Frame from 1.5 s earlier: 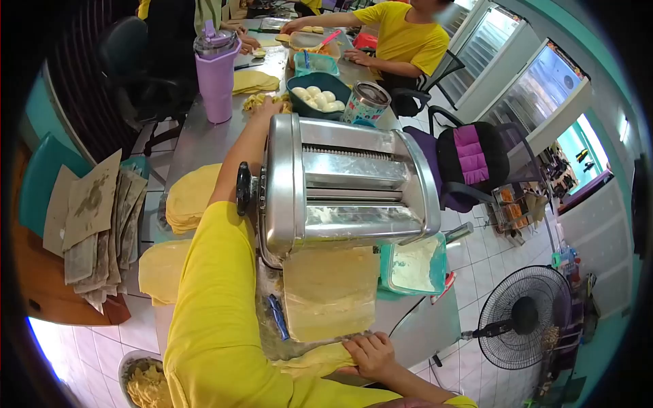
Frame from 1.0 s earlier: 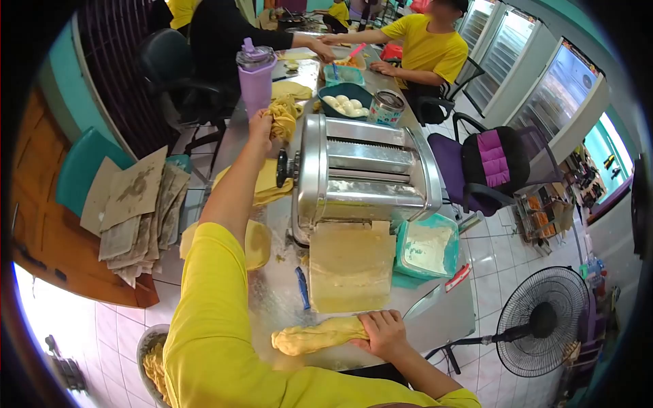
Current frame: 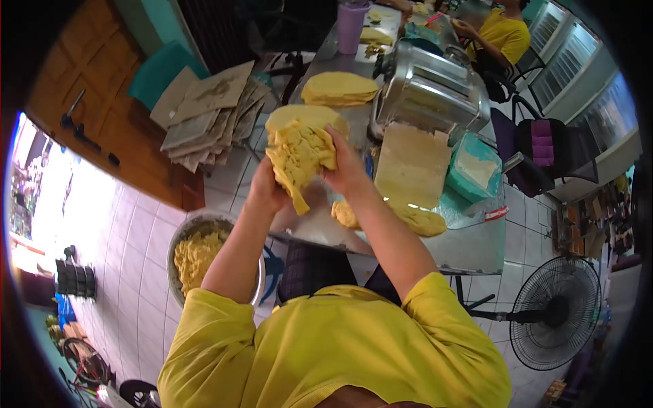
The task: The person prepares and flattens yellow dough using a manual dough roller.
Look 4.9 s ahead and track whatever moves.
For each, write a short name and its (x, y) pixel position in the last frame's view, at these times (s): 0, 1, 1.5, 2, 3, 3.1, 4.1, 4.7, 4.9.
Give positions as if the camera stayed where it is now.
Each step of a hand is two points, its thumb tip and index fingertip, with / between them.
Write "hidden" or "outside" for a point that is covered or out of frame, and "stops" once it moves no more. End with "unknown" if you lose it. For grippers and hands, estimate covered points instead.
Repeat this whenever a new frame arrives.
clump of yellow dough scraps: (301, 155) (294, 192) (285, 192) (292, 202) (281, 187) (217, 194) (219, 240) stops
yellow dough log: (393, 217) (393, 217) (393, 217) (393, 217) (393, 217) (393, 217) (397, 215) (395, 180) (341, 189)
left hand: (279, 149)/(296, 143) (277, 166)/(268, 165) (284, 192)/(285, 191) (272, 172)/(266, 172) (284, 179)/(264, 174) (219, 189)/(217, 190) (223, 246)/(205, 237) (351, 223)/(343, 176) (326, 209)/(319, 165)
right hand: (335, 126)/(312, 128) (284, 156)/(289, 165) (284, 190)/(278, 175) (280, 161)/(283, 176) (304, 165)/(308, 148) (348, 188)/(350, 167) (340, 219)/(348, 202) (362, 182)/(387, 167) (322, 204)/(348, 157)

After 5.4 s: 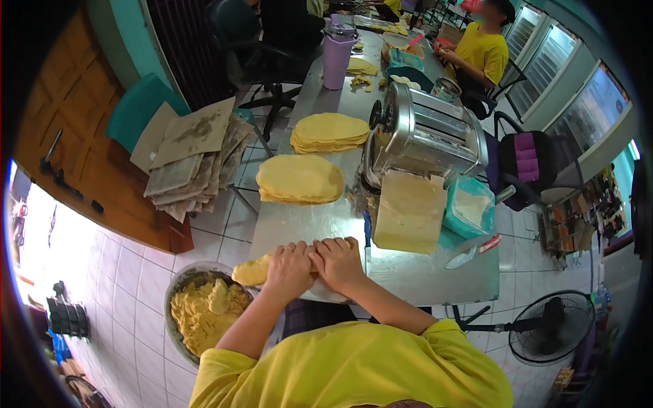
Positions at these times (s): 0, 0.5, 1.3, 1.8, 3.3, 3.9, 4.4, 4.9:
yellow dough log: (291, 264) (289, 249) (303, 260) (306, 268) (307, 272) (310, 277) (303, 245) (321, 280)
left hand: (312, 270)/(311, 252) (322, 250)/(305, 238) (324, 261)/(306, 241) (324, 274)/(309, 247) (308, 294)/(286, 264) (308, 298)/(292, 272) (313, 245)/(290, 219) (325, 295)/(311, 272)
right hand: (314, 254)/(319, 247) (309, 220)/(323, 232) (309, 238)/(317, 241) (317, 253)/(321, 240) (316, 269)/(326, 253) (325, 281)/(327, 265) (295, 216)/(306, 218) (320, 283)/(324, 272)

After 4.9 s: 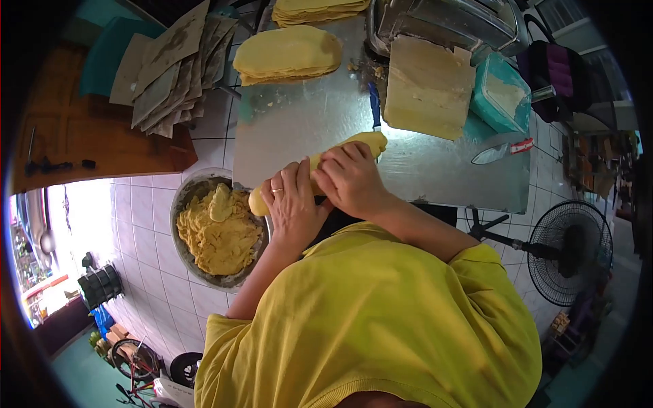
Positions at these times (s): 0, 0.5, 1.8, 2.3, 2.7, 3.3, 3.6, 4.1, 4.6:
yellow dough log: (316, 170) (298, 133) (310, 175) (290, 132) (321, 167) (293, 154) (293, 151) (296, 159) (288, 127)
left hand: (324, 189)/(304, 161) (312, 139)/(282, 99) (326, 175)/(315, 140) (316, 129)/(290, 103) (339, 184)/(313, 143) (326, 163)/(301, 121) (326, 164)/(296, 115) (326, 188)/(294, 146) (313, 128)/(281, 95)
right hand: (315, 174)/(320, 160) (286, 114)/(296, 102) (322, 157)/(334, 145) (289, 101)/(303, 109) (328, 175)/(341, 144) (314, 139)/(319, 118) (307, 140)/(315, 112) (324, 159)/(324, 134) (289, 94)/(298, 90)

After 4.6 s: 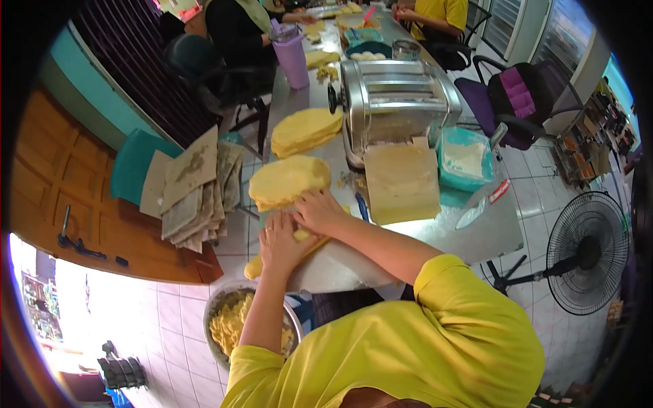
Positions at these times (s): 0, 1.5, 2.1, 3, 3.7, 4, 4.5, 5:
yellow dough log: (299, 242) (302, 259) (301, 260) (301, 260) (298, 263) (299, 263) (296, 265) (294, 268)
red-handled knife: (487, 202) (485, 203) (477, 229) (350, 222) (337, 225) (339, 233) (329, 231) (330, 243)
left hand: (318, 240)/(289, 218) (338, 250)/(317, 222) (353, 229)/(344, 221) (337, 238)/(322, 230) (331, 245)/(316, 233) (327, 251)/(315, 240) (324, 252)/(310, 240) (315, 254)/(310, 250)
right hand: (296, 216)/(302, 212) (502, 207)/(496, 193) (491, 236)/(495, 228) (360, 238)/(365, 233) (350, 235)/(354, 230) (351, 249)/(357, 242) (344, 241)/(347, 240) (342, 257)/(347, 253)

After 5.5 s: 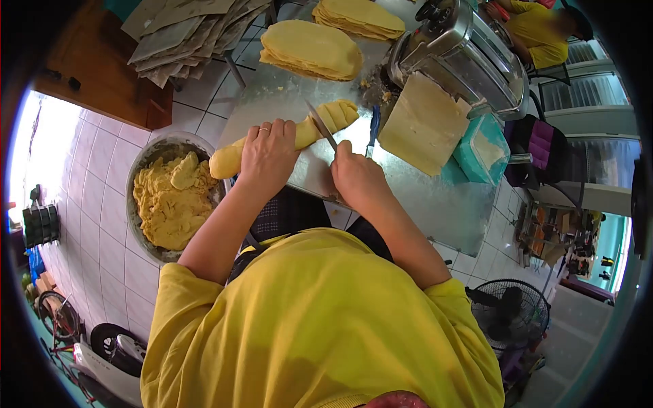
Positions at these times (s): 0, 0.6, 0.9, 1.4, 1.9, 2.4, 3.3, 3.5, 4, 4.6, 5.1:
yellow dough log: (270, 144) (261, 148) (257, 153) (253, 156) (265, 141) (259, 148) (251, 153) (250, 151) (253, 149) (260, 144) (254, 150)
red-handled knife: (329, 136) (303, 128) (312, 137) (285, 129) (296, 123) (288, 135) (279, 148) (264, 133) (295, 117) (278, 140) (271, 136)
left hand: (295, 148)/(289, 132) (291, 146)/(284, 130) (282, 157)/(273, 132) (281, 156)/(272, 132) (278, 148)/(270, 123) (277, 151)/(267, 128) (266, 159)/(255, 137) (266, 160)/(256, 136) (266, 158)/(253, 133) (266, 155)/(257, 132) (264, 161)/(249, 133)
right hand: (338, 163)/(344, 161) (318, 152)/(321, 150) (321, 167)/(330, 163) (306, 155)/(310, 153) (316, 141)/(321, 140) (304, 163)/(313, 159) (295, 172)/(303, 167) (287, 158)/(291, 151) (306, 137)/(308, 132) (293, 171)/(303, 165) (294, 158)/(296, 152)

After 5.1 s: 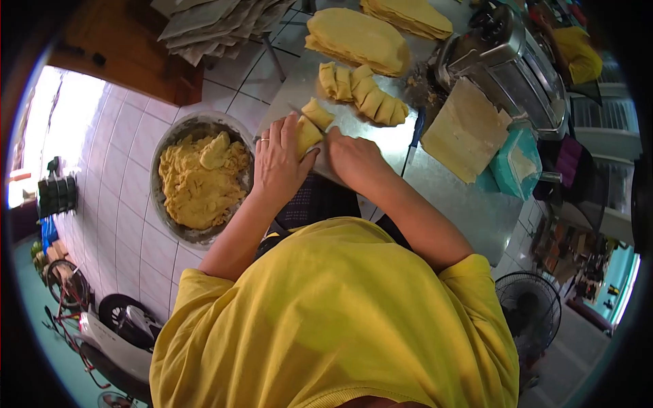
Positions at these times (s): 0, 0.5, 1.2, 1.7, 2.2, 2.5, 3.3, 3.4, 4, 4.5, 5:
yellow dough log: (298, 140) (292, 149) (355, 151) (365, 146) (354, 158) (340, 167) (339, 169) (362, 184) (425, 185) (433, 183) (435, 188)
red-handled knife: (319, 129) (313, 145) (405, 177) (381, 160) (374, 154) (482, 210) (495, 229) stops
left hand: (307, 151)/(294, 122) (298, 156)/(290, 133) (357, 162)/(354, 137) (362, 160)/(361, 139) (352, 163)/(353, 147) (345, 150)/(342, 147) (354, 133)/(349, 153) (378, 138)/(371, 169) (423, 188)/(428, 174) (428, 178)/(424, 174) (434, 196)/(437, 171)
right hand: (337, 151)/(340, 145) (326, 168)/(336, 163) (398, 202)/(407, 199) (385, 186)/(395, 183) (381, 178)/(388, 174) (474, 226)/(477, 225) (480, 201)/(492, 191) (456, 196)/(469, 181) (429, 191)/(432, 179) (438, 195)/(452, 183) (444, 190)/(444, 183)

